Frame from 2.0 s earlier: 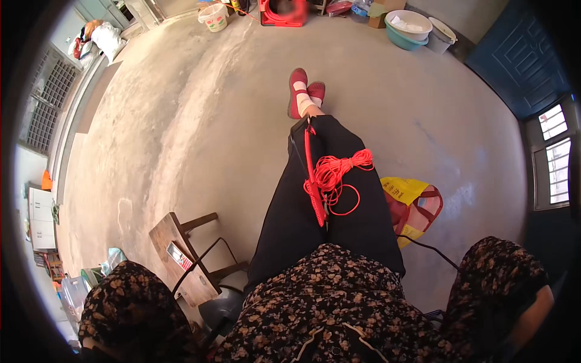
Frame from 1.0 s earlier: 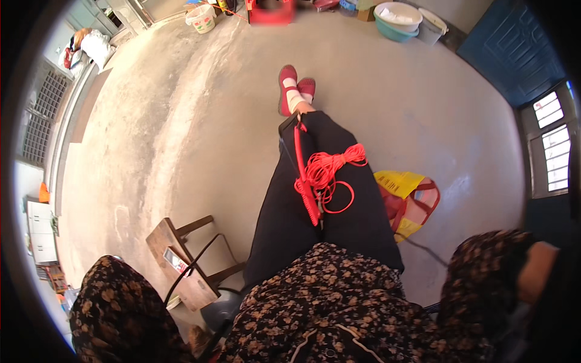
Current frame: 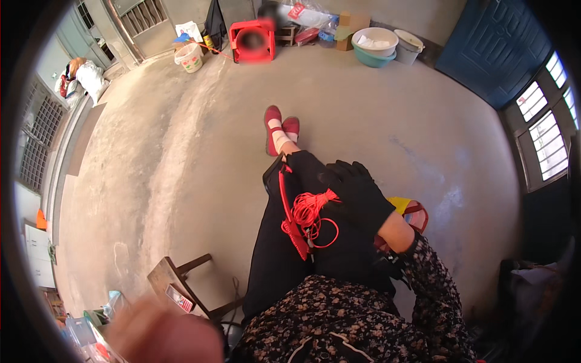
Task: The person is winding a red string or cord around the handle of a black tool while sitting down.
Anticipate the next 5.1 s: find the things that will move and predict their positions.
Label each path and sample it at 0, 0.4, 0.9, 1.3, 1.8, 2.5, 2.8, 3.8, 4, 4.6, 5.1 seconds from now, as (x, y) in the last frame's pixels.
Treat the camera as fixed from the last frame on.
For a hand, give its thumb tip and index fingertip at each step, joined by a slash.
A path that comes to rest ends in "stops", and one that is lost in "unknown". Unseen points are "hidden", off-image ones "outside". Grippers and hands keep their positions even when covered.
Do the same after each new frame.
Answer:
bundle of red cord: (310, 206) (328, 195) (421, 148) (424, 138) (280, 198) (115, 298) (228, 213) (253, 170) (281, 187) (280, 191) (279, 194)
black metal frame tool with red wrapping: (287, 209) (288, 208) (293, 178) stops
left hand: (211, 304)/(175, 250) (285, 229)/(281, 218) (271, 231)/(275, 239) (251, 195)/(260, 179) (287, 196)/(289, 185) (72, 280)/(84, 278) (237, 204)/(235, 193) (248, 180)/(246, 173) (271, 191)/(272, 187) (277, 194)/(280, 192) (271, 198)/(271, 194)
right hand: (331, 202)/(327, 177) (344, 203)/(347, 188) (425, 161)/(420, 159) (422, 135)/(419, 134) (298, 191)/(291, 179) (288, 248)/(285, 237) (347, 273)/(335, 266) (329, 164)/(320, 149) (295, 182)/(286, 159) (274, 163)/(263, 143) (307, 180)/(298, 166)

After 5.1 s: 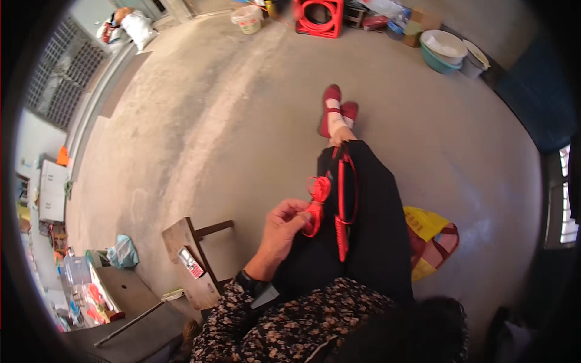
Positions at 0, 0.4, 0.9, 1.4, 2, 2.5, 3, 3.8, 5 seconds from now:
bundle of red cord: (317, 203) (349, 188) (441, 301) (348, 221) (393, 209) (332, 202) (173, 272) (294, 190) (348, 222)
left hand: (309, 214)/(309, 208) (329, 208)/(330, 206) (295, 212)/(325, 221) (257, 261)/(271, 261) (262, 282)/(278, 279) (324, 198)/(329, 196) (112, 252)/(140, 252) (304, 195)/(298, 185) (260, 244)/(278, 243)
right hand: (354, 212)/(348, 193) (350, 194)/(350, 181) (454, 257)/(436, 247) (341, 239)/(347, 217) (382, 209)/(385, 198) (353, 200)/(354, 180) (331, 240)/(327, 225) (419, 224)/(413, 214) (343, 227)/(343, 214)

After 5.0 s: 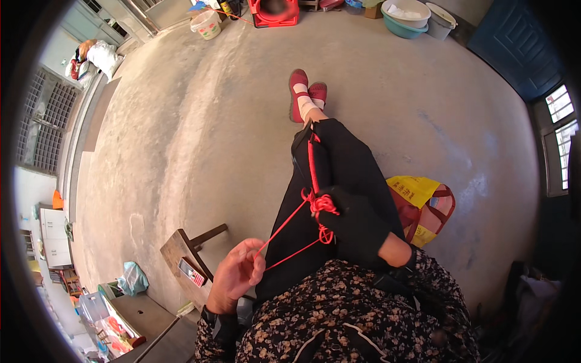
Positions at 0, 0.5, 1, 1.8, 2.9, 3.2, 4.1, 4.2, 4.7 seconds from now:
bundle of red cord: (323, 209) (359, 199) (295, 184) (262, 206) (323, 156) (403, 267) (345, 157) (321, 181) (255, 210)
left hand: (240, 247)/(259, 242) (242, 261)/(259, 262) (290, 181)/(295, 177) (278, 207)/(269, 201) (284, 184)/(282, 178) (265, 190)/(291, 197) (268, 178)/(276, 160) (289, 179)/(295, 164) (247, 190)/(256, 182)
right hand: (318, 215)/(318, 202) (349, 189)/(351, 180) (319, 180)/(316, 159) (349, 255)/(338, 248) (332, 151)/(334, 130) (273, 77)/(273, 81) (338, 145)/(340, 135) (318, 150)/(323, 133) (341, 147)/(339, 121)

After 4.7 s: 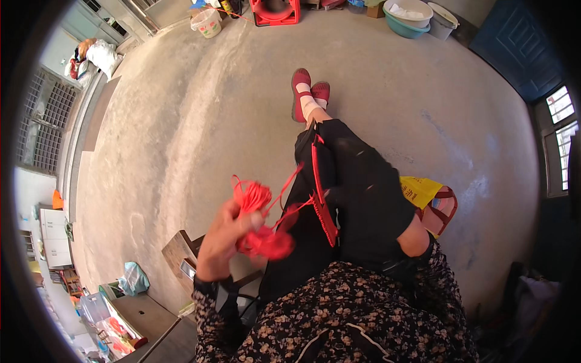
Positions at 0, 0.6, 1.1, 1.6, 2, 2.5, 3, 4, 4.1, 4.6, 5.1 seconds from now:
bundle of red cord: (260, 221) (283, 209) (228, 219) (297, 173) (380, 186) (321, 204) (322, 216) (318, 226) (323, 220) (358, 215) (451, 153)
black metal frame tool with red wrapping: (319, 189) (319, 189) (319, 189) (319, 189) (319, 189) (307, 176) (298, 184) (294, 178) (303, 180) (295, 182) (297, 185)
left hand: (251, 201)/(259, 191) (308, 218)/(294, 193) (203, 207)/(205, 198) (283, 184)/(279, 174) (291, 207)/(311, 209) (258, 229)/(277, 228) (282, 192)/(288, 187) (298, 218)/(300, 213) (307, 216)/(303, 215) (292, 196)/(291, 204) (275, 233)/(291, 238)
right hand: (348, 158)/(345, 131) (334, 238)/(331, 236) (349, 190)/(333, 164) (314, 174)/(308, 151) (369, 160)/(363, 142) (313, 216)/(319, 193) (312, 232)/(319, 207) (314, 239)/(318, 215) (322, 233)/(327, 214) (352, 201)/(347, 189) (469, 128)/(458, 124)

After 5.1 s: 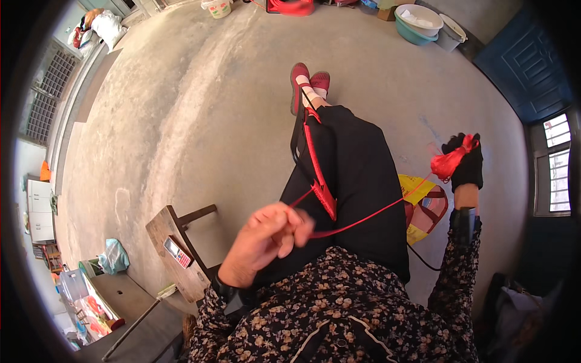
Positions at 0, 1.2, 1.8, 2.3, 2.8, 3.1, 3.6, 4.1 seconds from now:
bundle of red cord: (451, 158) (150, 253) (302, 196) (309, 171) (390, 244) (372, 224) (314, 201) (336, 196)
left hand: (282, 213)/(297, 220) (112, 226)/(121, 235) (320, 195)/(303, 176) (293, 183)/(292, 176) (283, 197)/(317, 205) (261, 219)/(282, 225) (269, 256)/(273, 264) (266, 275)/(269, 281)
right hand: (470, 137)/(461, 131) (327, 257)/(323, 247) (385, 249)/(377, 244) (321, 181)/(318, 167) (401, 202)/(373, 199) (362, 209)/(359, 194) (311, 208)/(306, 176) (325, 185)/(327, 172)

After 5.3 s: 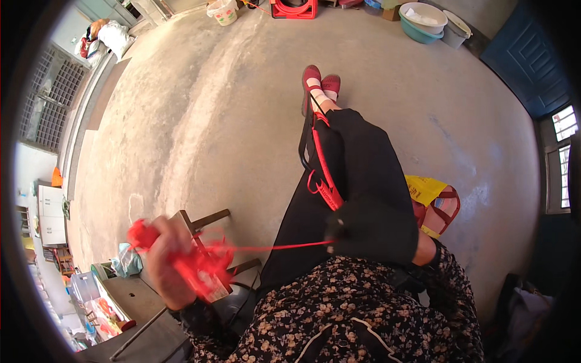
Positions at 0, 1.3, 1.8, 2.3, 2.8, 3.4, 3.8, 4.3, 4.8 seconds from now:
bundle of red cord: (186, 259) (307, 172) (407, 224) (339, 192) (312, 191) (355, 184) (327, 169) (225, 232) (268, 213)
black metal frame tool with red wrapping: (318, 168) (318, 168) (318, 168) (316, 163) (299, 150) (317, 167) stops
left hand: (162, 240)/(169, 247) (302, 182)/(300, 172) (307, 202)/(328, 211) (290, 245)/(293, 252) (275, 239)/(283, 242) (249, 243)/(273, 239) (316, 175)/(320, 162) (193, 220)/(211, 224) (281, 205)/(277, 195)
right hand: (333, 250)/(334, 243) (331, 169)/(329, 151) (410, 189)/(405, 168) (331, 205)/(335, 186) (314, 196)/(306, 164) (357, 198)/(351, 181) (329, 157)/(327, 135) (321, 178)/(310, 139) (351, 255)/(348, 247)

